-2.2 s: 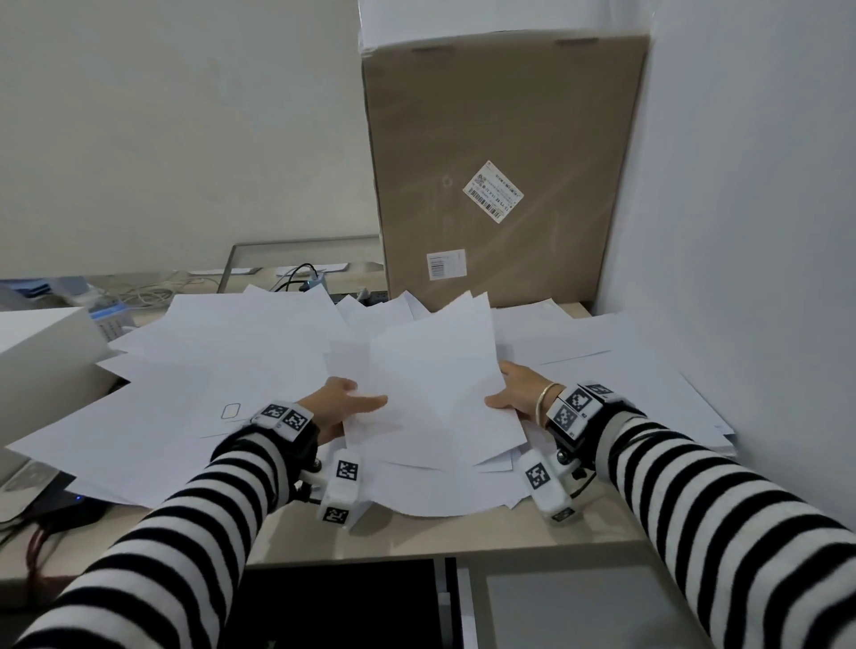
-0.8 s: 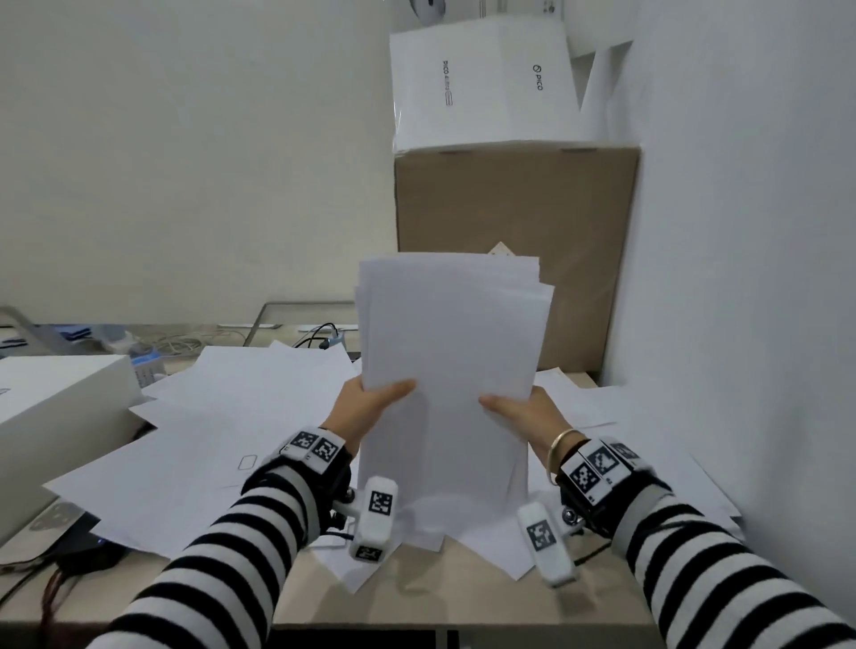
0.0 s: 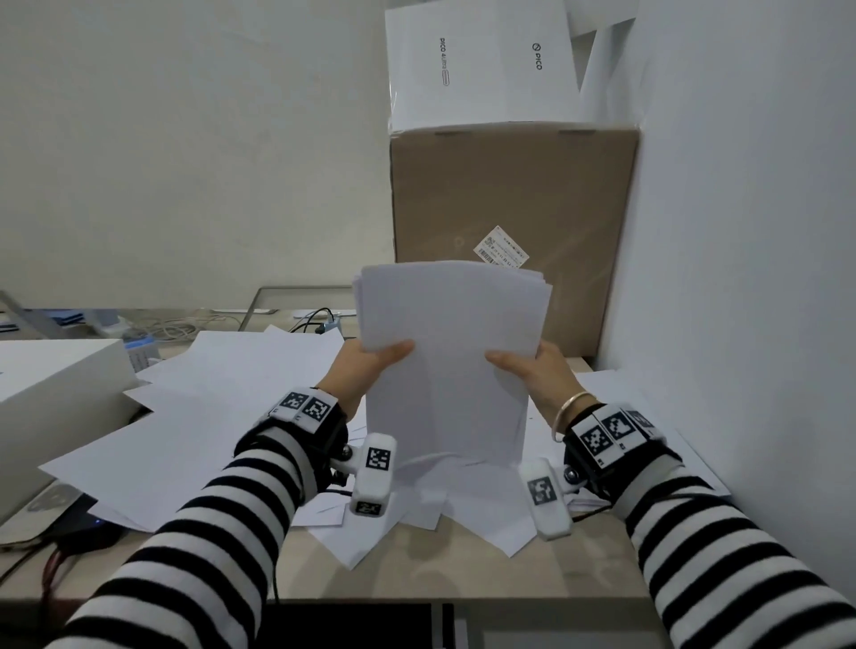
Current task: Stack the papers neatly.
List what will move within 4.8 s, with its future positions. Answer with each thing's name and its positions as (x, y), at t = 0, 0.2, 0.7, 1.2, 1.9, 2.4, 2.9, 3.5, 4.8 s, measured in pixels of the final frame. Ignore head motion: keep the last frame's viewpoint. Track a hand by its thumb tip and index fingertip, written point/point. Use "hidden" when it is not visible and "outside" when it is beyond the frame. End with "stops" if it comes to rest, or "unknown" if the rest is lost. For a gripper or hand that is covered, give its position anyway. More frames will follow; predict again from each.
bunch of white paper sheets: (448, 361) (445, 368) (446, 369) (524, 337) (630, 377) (631, 384) (623, 381) (623, 386) (624, 397)
white paper sheet: hidden hidden hidden hidden (517, 389) (517, 389) (503, 384) (515, 325) (542, 386)
left hand: (411, 345)/(409, 339) (413, 390)/(406, 378) (423, 423)/(412, 415) (480, 384)/(485, 385) (540, 443)/(519, 414) (503, 442)/(485, 429) (520, 425)/(515, 412) (493, 350)/(490, 350) (509, 402)/(474, 386)
right hand: (487, 353)/(491, 336) (474, 406)/(478, 391) (477, 432)/(475, 413) (598, 412)/(589, 400) (693, 445)/(681, 434) (694, 449)/(684, 439) (676, 443)/(669, 436) (675, 447)/(663, 437) (668, 455)/(657, 441)

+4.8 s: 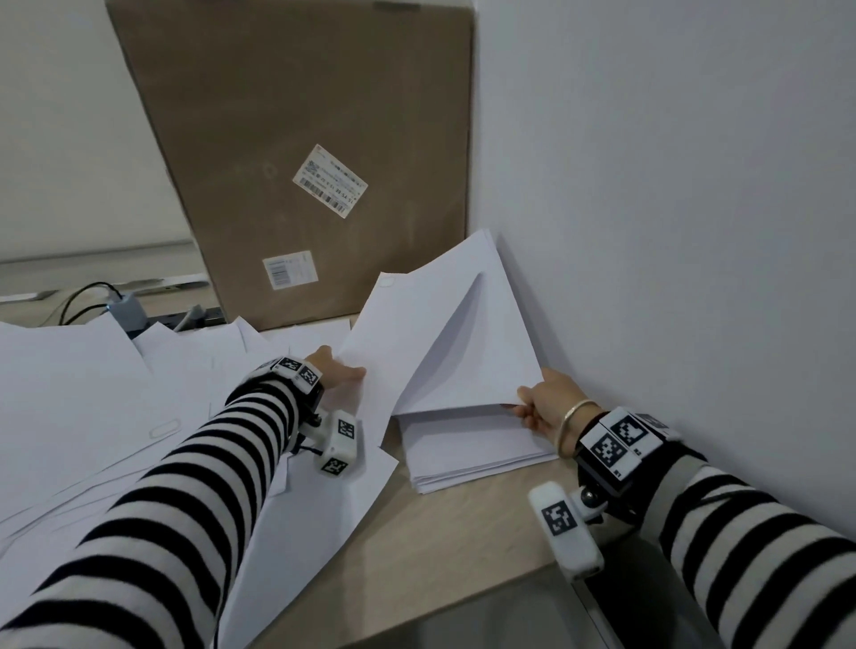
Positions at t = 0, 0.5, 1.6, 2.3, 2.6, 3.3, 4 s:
bunch of white paper sheets: (481, 341) (495, 334) (480, 385) hidden hidden hidden hidden
white paper sheet: (399, 341) (405, 305) (456, 370) (477, 364) stops
bunch of white paper sheets: (80, 428) (80, 428) (80, 428) (80, 428) (80, 428) outside (62, 420)
left hand: (363, 367)/(323, 354) (336, 311)/(334, 319) (399, 396)/(387, 404) (247, 449)/(249, 444) (145, 524)/(112, 511) (69, 506)/(51, 496) (32, 496)/(19, 483)
right hand: (530, 397)/(517, 385) (526, 391)/(514, 375) (550, 373)/(538, 384) (387, 439)/(393, 426) (328, 462)/(347, 441) (297, 466)/(327, 441) (272, 466)/(294, 436)

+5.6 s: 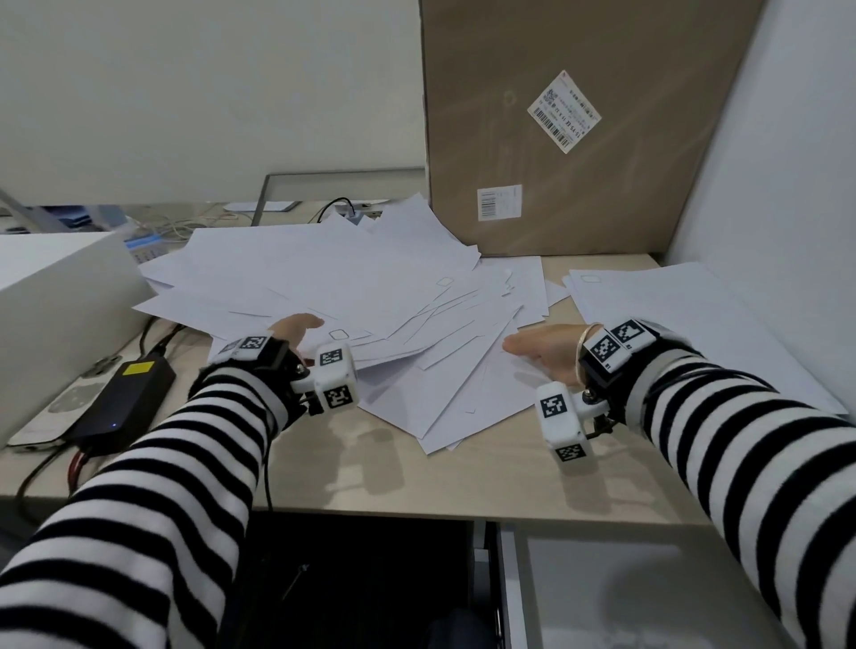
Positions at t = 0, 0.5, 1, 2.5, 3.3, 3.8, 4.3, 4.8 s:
white paper sheet: hidden hidden hidden (636, 200) (781, 320) stops
bunch of white paper sheets: (348, 292) (354, 274) (356, 271) (380, 324) (404, 312) (409, 311) (420, 325) (432, 343)
left hand: (327, 324)/(310, 340) (372, 318)/(378, 325) (340, 321)/(338, 326) (328, 382)/(323, 388) (369, 331)/(365, 365) (356, 377)/(337, 379) (356, 377)/(352, 390) (362, 360)/(350, 386)
right hand: (498, 344)/(508, 350) (503, 349)/(505, 346) (510, 309)/(509, 343) (675, 204)/(651, 272) (437, 384)/(435, 400) (541, 327)/(546, 332) (532, 328)/(541, 325) (530, 347)/(562, 343)

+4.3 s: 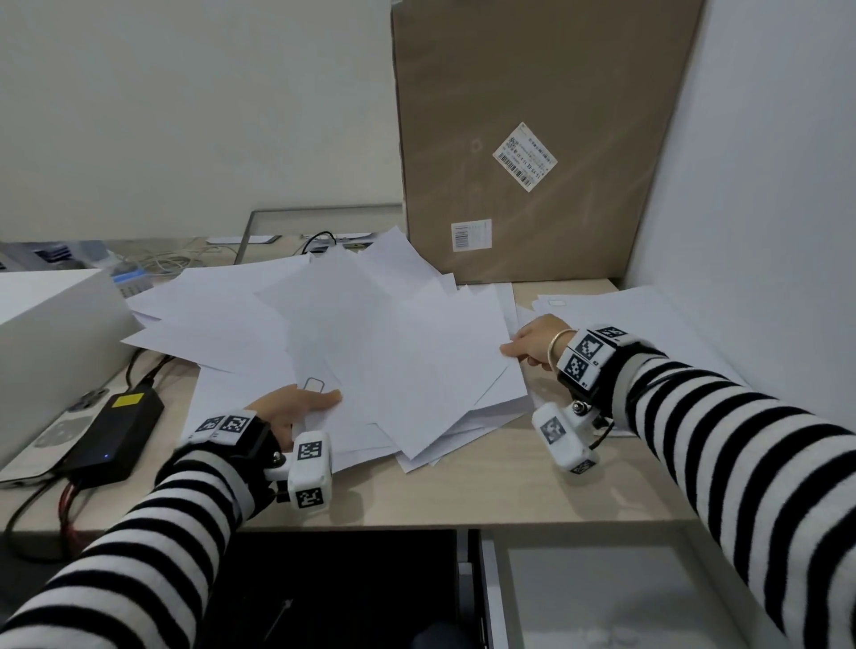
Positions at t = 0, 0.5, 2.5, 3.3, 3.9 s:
white paper sheet: hidden hidden hidden (516, 277) (598, 208)
bunch of white paper sheets: (401, 351) (413, 366) (401, 355) (402, 335) (404, 359)
left hand: (342, 401)/(338, 414) (348, 385)/(335, 410) (372, 401)/(354, 401) (338, 393)/(346, 381) (365, 405)/(355, 410)
right hand: (504, 350)/(512, 347) (503, 368)/(530, 363) (472, 367)/(477, 394) (535, 311)/(544, 329) (616, 281)/(611, 274)

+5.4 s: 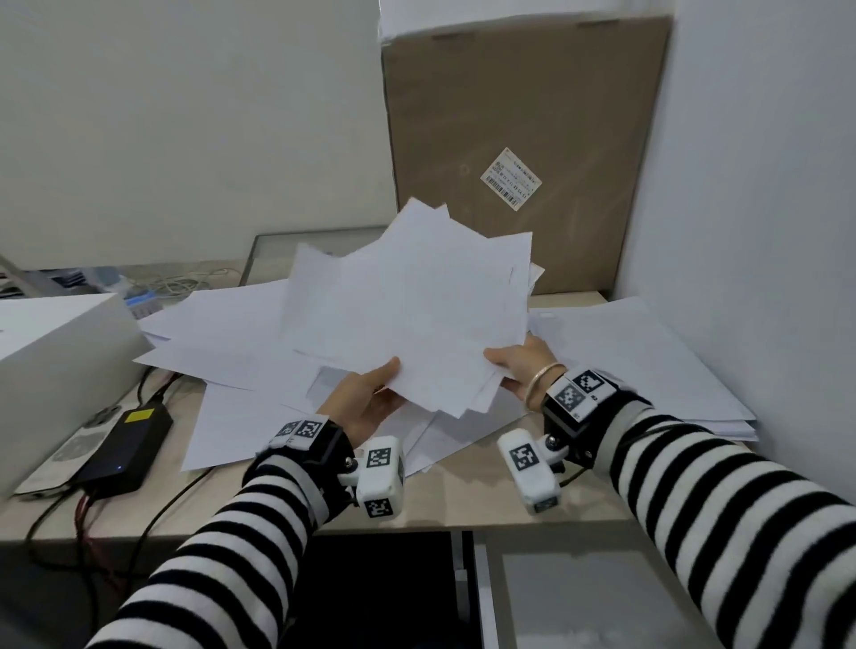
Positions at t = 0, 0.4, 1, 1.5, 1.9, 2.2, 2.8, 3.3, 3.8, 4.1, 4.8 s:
bunch of white paper sheets: (421, 308) (444, 328) (502, 317) (446, 316) (428, 348) (406, 259) (410, 308) (412, 323) (427, 300) (422, 325) (424, 330)
white paper sheet: (227, 321) (227, 321) (247, 283) (410, 356) (417, 377) hidden hidden hidden hidden hidden hidden
left hand: (397, 362)/(404, 364) (317, 354)/(322, 370) (201, 340)/(195, 351) (325, 358)/(320, 358) (337, 368)/(322, 363) (334, 304)/(329, 298) (316, 313)/(315, 307) (343, 351)/(341, 351) (344, 298)/(337, 291) (356, 339)/(353, 319) (366, 338)/(365, 327)
right hand: (482, 355)/(483, 345) (541, 361)/(534, 348) (553, 360)/(559, 351) (525, 353)/(523, 344) (507, 360)/(499, 349) (501, 264)/(497, 278) (484, 312)/(490, 305) (474, 313)/(485, 309) (503, 296)/(509, 293) (498, 322)/(501, 314) (486, 337)/(492, 330)

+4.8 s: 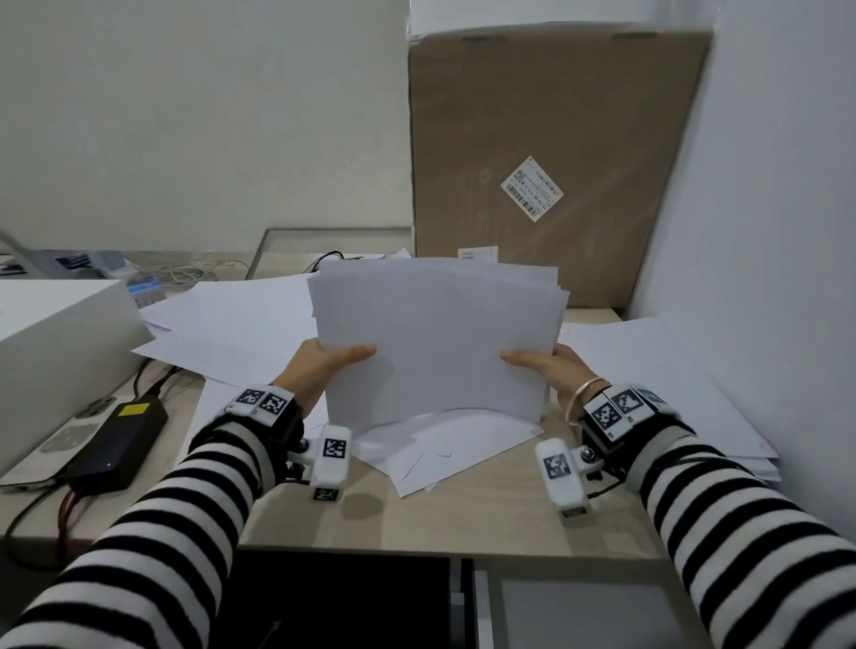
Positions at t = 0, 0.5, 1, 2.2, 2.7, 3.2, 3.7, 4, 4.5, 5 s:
bunch of white paper sheets: (436, 341) (444, 339) (449, 348) (650, 342) (651, 388) stops
bunch of white paper sheets: (435, 448) (435, 448) (435, 448) (435, 448) (435, 448) (435, 448) (410, 386) (405, 384) (430, 384) (429, 382)
left hand: (376, 346)/(375, 334) (379, 350)/(376, 332) (385, 370)/(382, 353) (596, 381)/(607, 365) (582, 362)/(563, 369) (370, 396)/(375, 403) (404, 408)/(378, 404) (353, 391)/(346, 397) (424, 421)/(417, 419) (418, 419)/(397, 404)
right hand: (500, 353)/(507, 345) (517, 347)/(520, 341) (511, 372)/(514, 357) (687, 390)/(692, 402) (726, 392)/(722, 427) (530, 395)/(525, 406) (492, 408)/(502, 393) (502, 407)/(511, 394) (518, 389)/(515, 398) (491, 403)/(491, 394)

